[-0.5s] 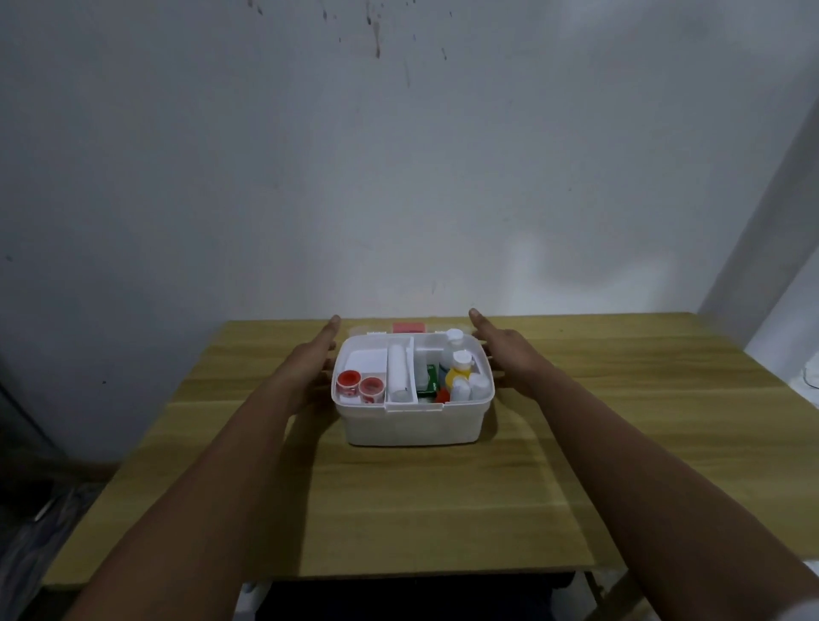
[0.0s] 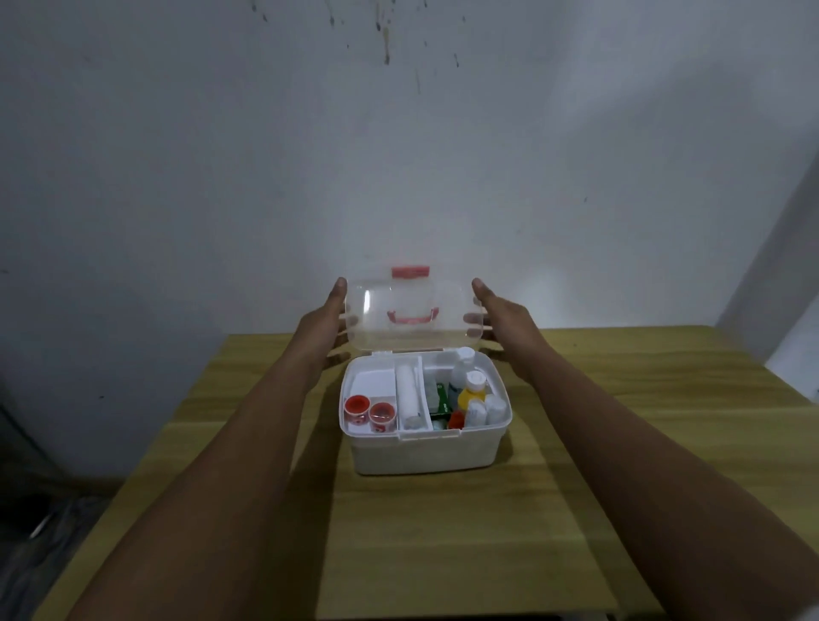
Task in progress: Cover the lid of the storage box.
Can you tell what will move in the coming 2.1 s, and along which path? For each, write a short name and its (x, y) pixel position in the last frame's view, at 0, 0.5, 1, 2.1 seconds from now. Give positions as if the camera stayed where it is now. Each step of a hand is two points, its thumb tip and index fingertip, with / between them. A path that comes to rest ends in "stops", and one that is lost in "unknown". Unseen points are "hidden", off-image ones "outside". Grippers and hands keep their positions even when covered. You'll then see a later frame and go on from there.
clear lid with red handle and latch: (411, 311) (424, 395) (431, 409) (453, 322)
white plastic storage box: (425, 425) (425, 425) (425, 425) (450, 359)
left hand: (342, 282)/(353, 307) (364, 365)/(362, 360) (413, 447)/(361, 369) (441, 361)/(403, 297)
right hand: (475, 281)/(471, 303) (493, 363)/(482, 377) (463, 442)/(493, 375) (468, 361)/(498, 306)

